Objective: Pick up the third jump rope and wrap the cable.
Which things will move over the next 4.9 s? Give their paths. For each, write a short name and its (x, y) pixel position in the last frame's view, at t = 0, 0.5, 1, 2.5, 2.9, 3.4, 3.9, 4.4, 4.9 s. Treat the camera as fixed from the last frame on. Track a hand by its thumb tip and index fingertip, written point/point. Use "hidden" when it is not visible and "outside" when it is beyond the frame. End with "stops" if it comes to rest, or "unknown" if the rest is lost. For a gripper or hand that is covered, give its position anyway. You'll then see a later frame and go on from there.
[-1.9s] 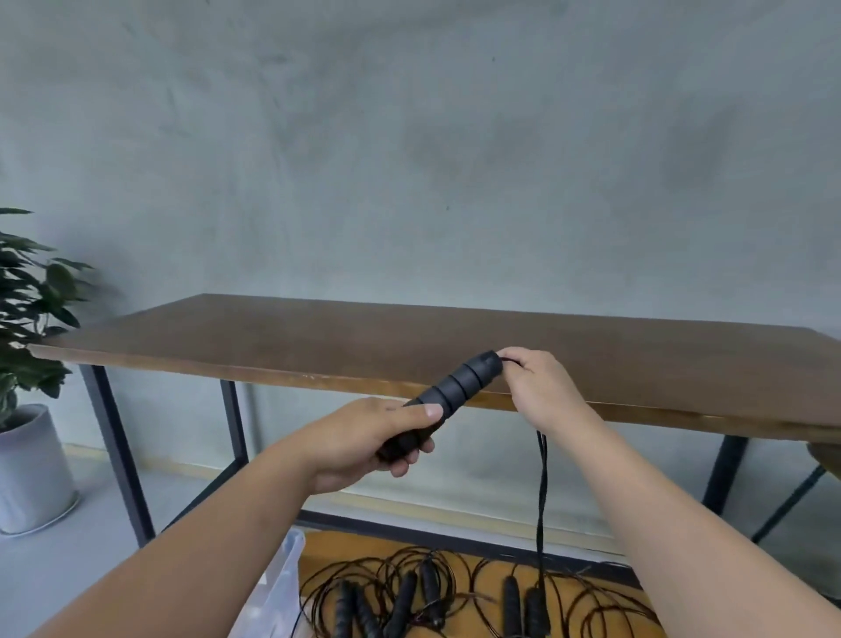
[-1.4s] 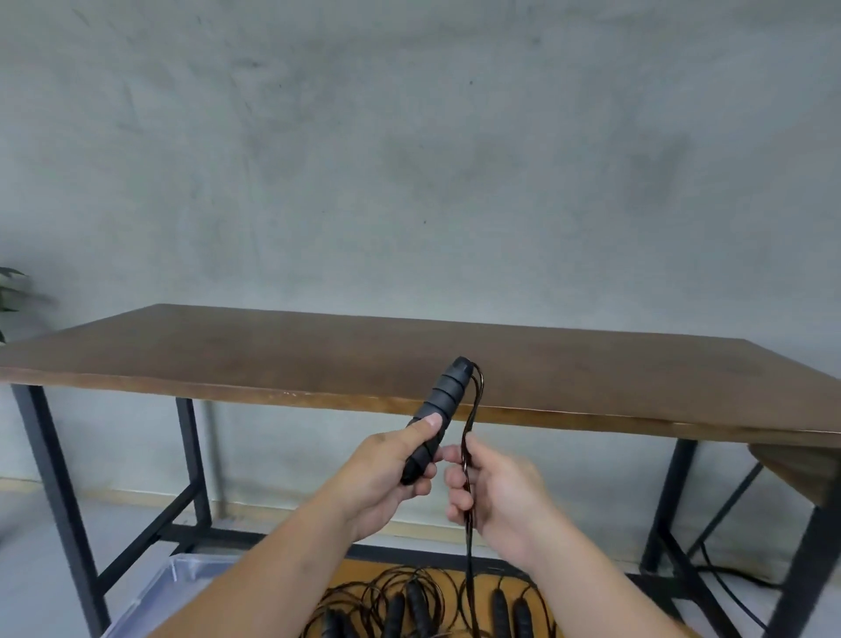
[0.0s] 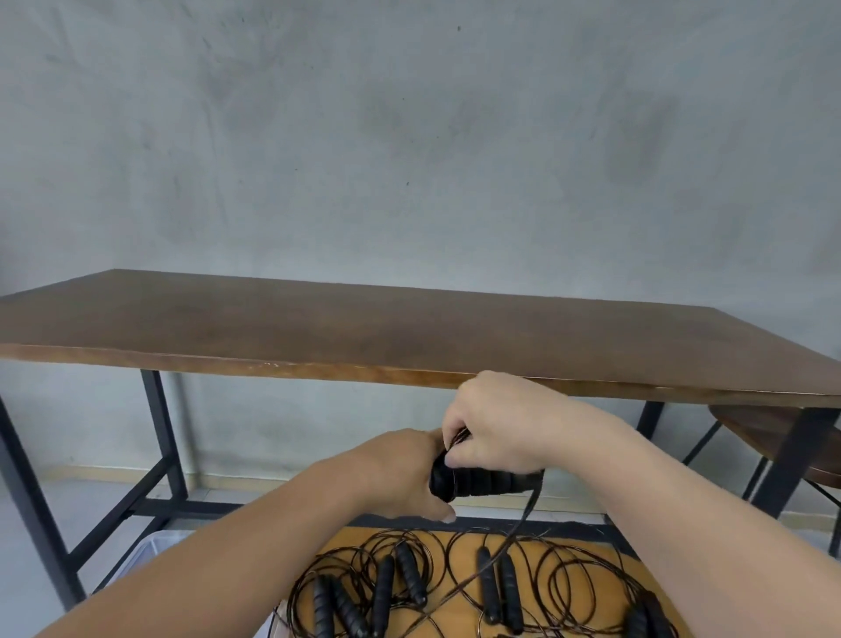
black jump rope with foam handles: (473, 479) (479, 451) (446, 429) (461, 473) (452, 445) (423, 436) (441, 489) (447, 464) (427, 439)
left hand: (456, 510)/(454, 464) (457, 498)/(454, 464) (429, 464)/(418, 385) (425, 499)/(454, 440) (427, 484)/(431, 416) (392, 458)/(392, 428) (418, 494)/(422, 470) (412, 504)/(426, 469) (410, 463)/(414, 403)
right hand: (438, 455)/(449, 460) (447, 439)/(446, 437) (430, 458)/(428, 486) (449, 434)/(451, 442) (445, 454)/(442, 459) (414, 484)/(417, 515) (432, 457)/(444, 454) (450, 444)/(444, 450) (421, 470)/(413, 505)

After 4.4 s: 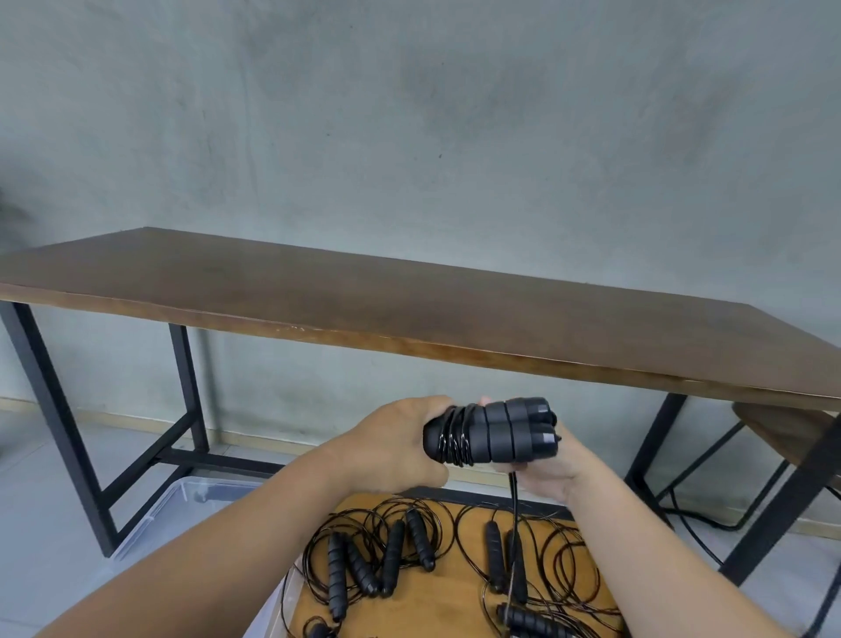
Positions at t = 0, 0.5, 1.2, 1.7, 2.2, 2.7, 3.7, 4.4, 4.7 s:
black jump rope with foam handles: (476, 434) (456, 408) (464, 452) (469, 454) (466, 441) (441, 417) (461, 553) (467, 499) (457, 478)
left hand: (439, 469)/(455, 437) (438, 431)/(444, 373) (428, 443)/(467, 406) (439, 468)/(474, 426) (422, 463)/(473, 420) (406, 435)/(432, 391) (419, 551)/(471, 517) (437, 541)/(475, 488) (428, 502)/(452, 455)
right hand: (479, 415)/(474, 420) (448, 438)/(439, 470) (456, 443)/(464, 443) (472, 417)/(468, 418) (480, 398)/(467, 414) (450, 444)/(428, 464) (465, 522)/(468, 517) (482, 479)/(471, 481) (471, 495)/(462, 507)

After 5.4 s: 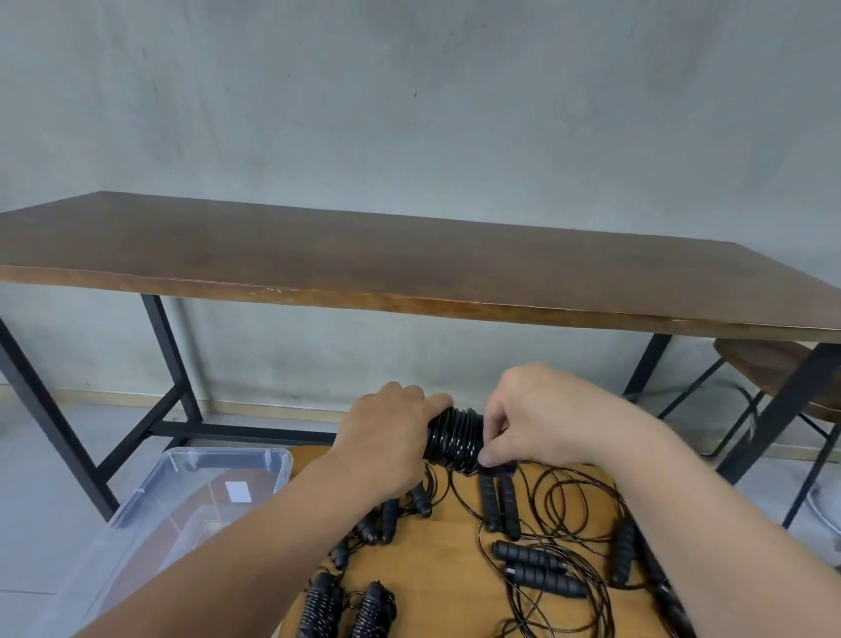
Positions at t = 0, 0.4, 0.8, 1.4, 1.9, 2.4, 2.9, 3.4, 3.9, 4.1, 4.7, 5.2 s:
black jump rope with foam handles: (455, 439) (479, 465) (467, 418) (442, 388) (436, 418) (447, 468) (432, 431) (427, 409) (437, 414) (439, 423) (439, 429) (438, 450)
left hand: (419, 432)/(453, 388) (441, 479)/(486, 440) (430, 458)/(477, 402) (408, 420)/(434, 369) (394, 420)/(424, 371) (408, 474)/(456, 444) (386, 481)/(431, 455) (402, 471)/(422, 441) (430, 462)/(437, 405) (451, 479)/(438, 409) (470, 440)/(461, 399) (486, 434)/(466, 411)
right hand: (472, 456)/(483, 457) (494, 445)/(505, 435) (491, 373)/(492, 394) (468, 407)/(457, 429) (472, 451)/(482, 470) (477, 441)/(478, 439) (466, 392)/(470, 413) (471, 388)/(457, 411) (453, 380)/(451, 406) (457, 385)/(454, 415) (449, 391)/(440, 420) (455, 396)/(448, 427)

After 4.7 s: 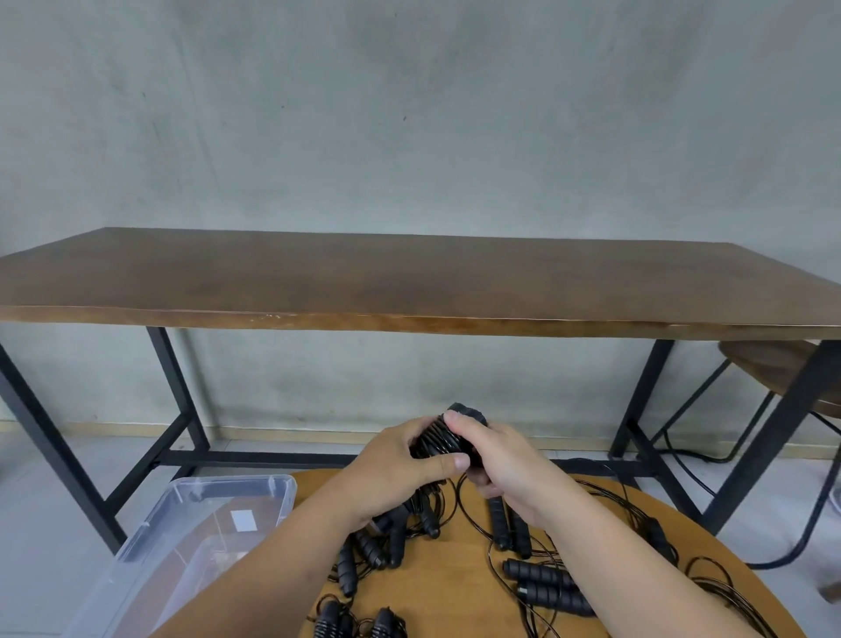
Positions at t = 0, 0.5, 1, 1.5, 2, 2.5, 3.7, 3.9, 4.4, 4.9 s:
black jump rope with foam handles: (436, 450) (436, 471) (426, 485) (423, 472) (420, 461) (434, 470) (439, 472) (439, 474) (438, 481) (437, 489)
left hand: (467, 460)/(457, 418) (482, 453)/(463, 429) (455, 447)/(458, 469) (443, 417)/(466, 442) (435, 407)/(472, 444) (453, 418)/(489, 456) (458, 427)/(475, 451) (461, 429)/(475, 450) (458, 433)/(469, 451) (471, 445)/(476, 451)
right hand: (444, 411)/(437, 440) (450, 416)/(445, 447) (473, 414)/(454, 441) (485, 414)/(461, 416) (504, 400)/(471, 400) (495, 402)/(481, 408) (499, 405)/(491, 393) (494, 406)/(492, 405) (489, 416)/(484, 420) (492, 421)/(492, 413)

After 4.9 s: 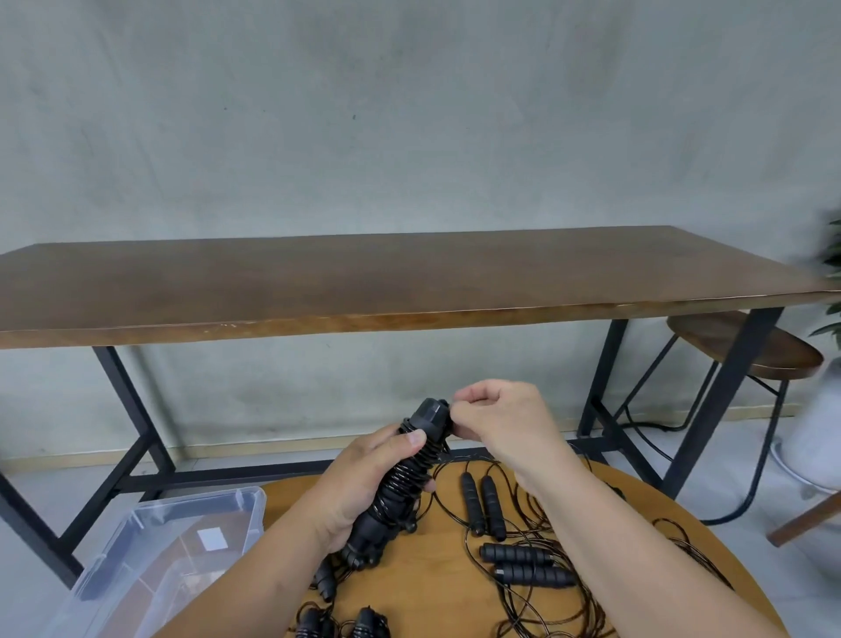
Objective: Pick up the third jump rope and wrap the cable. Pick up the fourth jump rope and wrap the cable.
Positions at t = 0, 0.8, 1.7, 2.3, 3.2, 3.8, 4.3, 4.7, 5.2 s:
black jump rope with foam handles: (399, 481) (408, 483) (397, 479) (401, 465) (425, 479) outside outside outside outside
left hand: (427, 435)/(436, 441) (426, 440)/(436, 458) (422, 438)/(434, 434) (414, 419)/(424, 436) (421, 454)/(416, 430) (382, 636)/(386, 601) outside/(316, 622) outside/(303, 634) (339, 596)/(344, 610)
right hand: (449, 410)/(449, 403) (448, 419)/(454, 392) (438, 411)/(437, 415) (455, 426)/(466, 426) (447, 442)/(440, 452) (407, 619)/(396, 618) (345, 624)/(347, 620) (341, 626)/(350, 619) (357, 583)/(356, 608)

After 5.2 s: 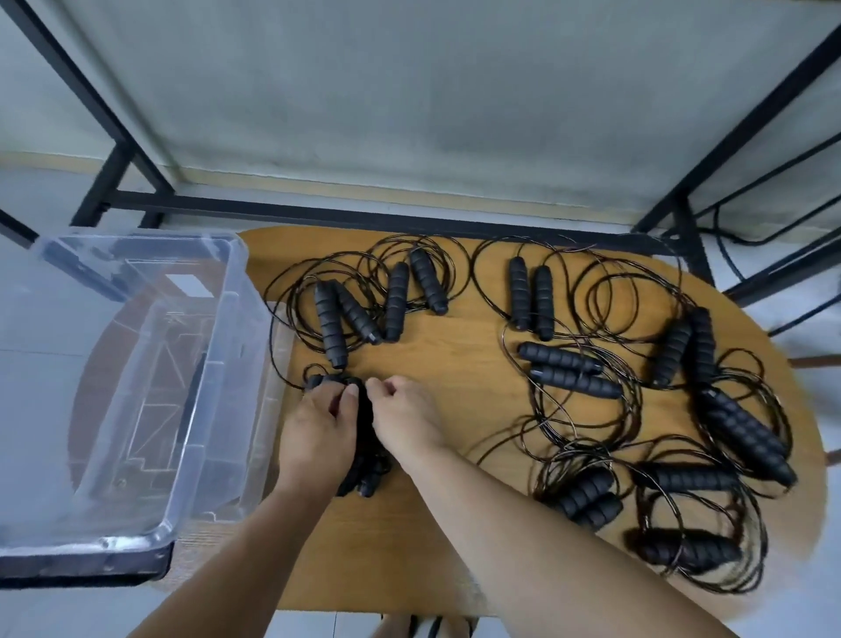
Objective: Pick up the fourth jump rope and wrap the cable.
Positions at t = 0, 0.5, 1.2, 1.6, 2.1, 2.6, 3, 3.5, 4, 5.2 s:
black jump rope with foam handles: (585, 499) (577, 532) (583, 512) (604, 529) (778, 506) hidden hidden hidden outside outside
left hand: (352, 386)/(358, 400) (542, 445)/(532, 458) (581, 505)/(562, 478) (598, 501)/(597, 505) outside/(771, 495) outside unknown
right hand: (375, 373)/(372, 394) (599, 445)/(581, 464) (593, 515)/(588, 528) (628, 522)/(618, 527) (781, 470)/(771, 476) outside unknown

